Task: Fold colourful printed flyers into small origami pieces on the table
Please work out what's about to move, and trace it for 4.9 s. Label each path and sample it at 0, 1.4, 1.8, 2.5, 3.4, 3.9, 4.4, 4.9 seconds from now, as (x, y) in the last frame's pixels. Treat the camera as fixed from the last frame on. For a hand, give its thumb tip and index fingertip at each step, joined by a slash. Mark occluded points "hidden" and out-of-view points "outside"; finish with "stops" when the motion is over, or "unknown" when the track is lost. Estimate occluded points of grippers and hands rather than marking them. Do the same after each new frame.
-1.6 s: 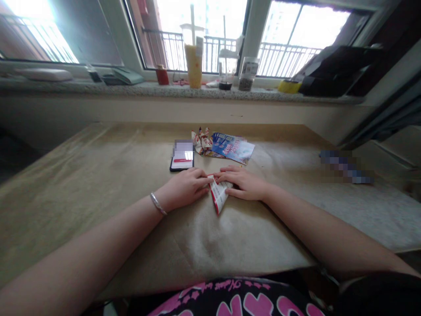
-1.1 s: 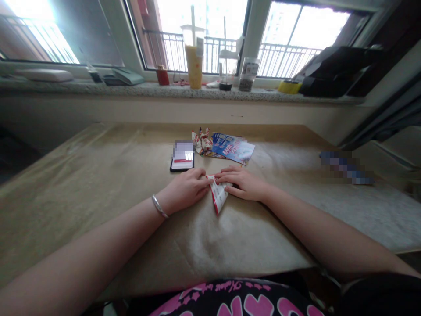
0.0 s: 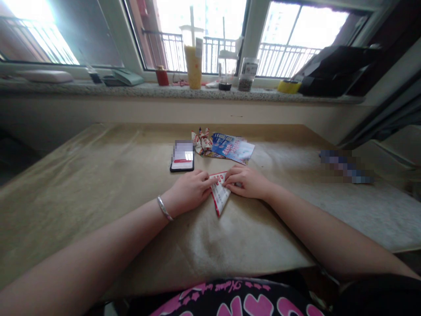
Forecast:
right hand: (227, 187)/(224, 189) (237, 190)/(234, 194) (237, 187)/(235, 191) (240, 181)/(236, 183) (244, 171)/(243, 173) (246, 168)/(246, 171) (244, 170)/(240, 164) (231, 190)/(230, 191)

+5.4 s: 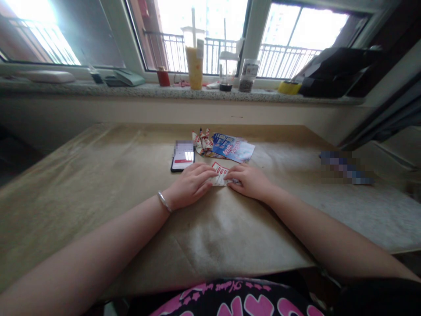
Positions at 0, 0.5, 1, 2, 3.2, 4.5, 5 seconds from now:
left hand: (212, 183)/(218, 178) (216, 193)/(227, 184) (216, 193)/(227, 185) (208, 187)/(214, 189) (190, 184)/(199, 192) (199, 185)/(206, 184) (206, 188)/(215, 185)

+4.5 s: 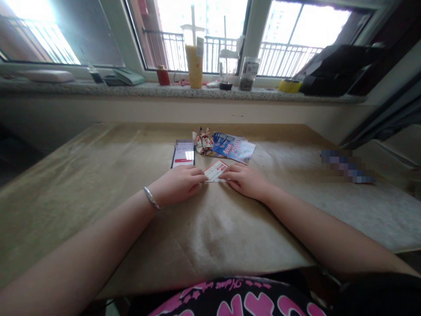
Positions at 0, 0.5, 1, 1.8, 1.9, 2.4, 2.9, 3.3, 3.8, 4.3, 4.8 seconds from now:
left hand: (198, 184)/(206, 183) (206, 187)/(214, 184) (195, 182)/(205, 186) (188, 180)/(192, 187) (187, 180)/(192, 187) (188, 181)/(189, 188) (196, 178)/(190, 181) (199, 180)/(196, 177) (197, 179)/(196, 175) (197, 172)/(199, 174) (201, 180)/(207, 179)
right hand: (228, 181)/(219, 180) (228, 182)/(222, 184) (240, 182)/(237, 185) (255, 181)/(250, 185) (256, 181)/(251, 185) (259, 181)/(255, 185) (239, 179)/(241, 174) (235, 178)/(233, 172) (238, 173)/(234, 169) (239, 174)/(236, 176) (236, 183)/(234, 186)

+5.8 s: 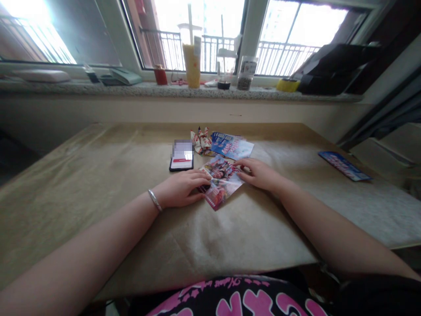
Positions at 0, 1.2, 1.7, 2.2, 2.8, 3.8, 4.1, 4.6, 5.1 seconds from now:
colourful square flyer with red and white back: (219, 181) (225, 182) (220, 183) (221, 178) (215, 171) stops
left hand: (206, 196)/(214, 187) (206, 191)/(214, 182) (202, 190)/(209, 174) (202, 189)/(200, 186) (201, 178)/(206, 163) (205, 186)/(208, 184) (198, 185)/(198, 187) (191, 182)/(184, 190) (190, 181)/(183, 186)
right hand: (238, 174)/(232, 168) (240, 171)/(236, 165) (237, 178)/(233, 177) (242, 185)/(234, 180) (232, 173)/(231, 171) (232, 180)/(225, 182) (243, 178)/(238, 181) (249, 176)/(247, 180) (241, 171)/(239, 170)

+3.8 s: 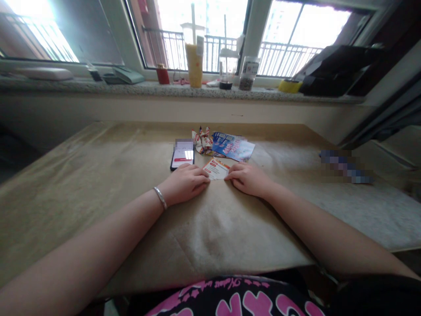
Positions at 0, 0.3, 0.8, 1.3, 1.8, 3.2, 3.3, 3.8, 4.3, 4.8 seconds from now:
colourful square flyer with red and white back: (216, 170) (217, 171) (217, 171) (215, 170) (216, 170) (217, 180) (217, 181) (216, 180) (215, 178) (214, 173)
left hand: (206, 185)/(209, 183) (200, 184)/(199, 186) (192, 180)/(185, 189) (191, 180)/(184, 185) (196, 176)/(196, 167) (197, 178)/(205, 181) (198, 180)/(206, 183) (201, 193)/(207, 193) (203, 192)/(213, 189) (204, 197)/(211, 192)
right hand: (233, 180)/(226, 182) (244, 178)/(239, 181) (250, 176)/(248, 180) (243, 171)/(240, 169) (239, 170)/(235, 166) (236, 189)/(230, 189) (236, 192)/(230, 190) (235, 195)/(231, 194) (233, 190)/(229, 192) (232, 185)/(229, 188)

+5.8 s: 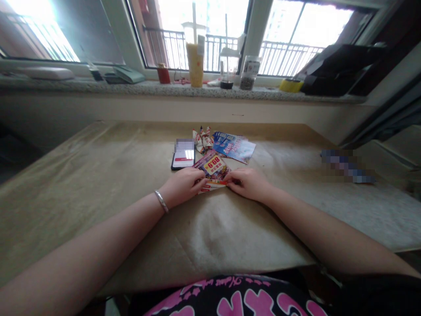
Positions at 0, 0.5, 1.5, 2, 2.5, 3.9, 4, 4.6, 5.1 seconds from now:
left hand: (207, 181)/(201, 187) (205, 182)/(198, 185) (202, 178)/(197, 182) (202, 178)/(198, 179) (200, 181)/(203, 184) (210, 189)/(210, 186) (210, 190)/(210, 186) (211, 190)/(214, 184) (212, 190)/(214, 185)
right hand: (229, 184)/(225, 183) (229, 185)/(225, 186) (228, 183)/(221, 183) (225, 185)/(216, 184) (226, 184)/(218, 182) (226, 183)/(220, 182) (227, 183)/(223, 183) (233, 180)/(230, 182) (227, 184)/(223, 184)

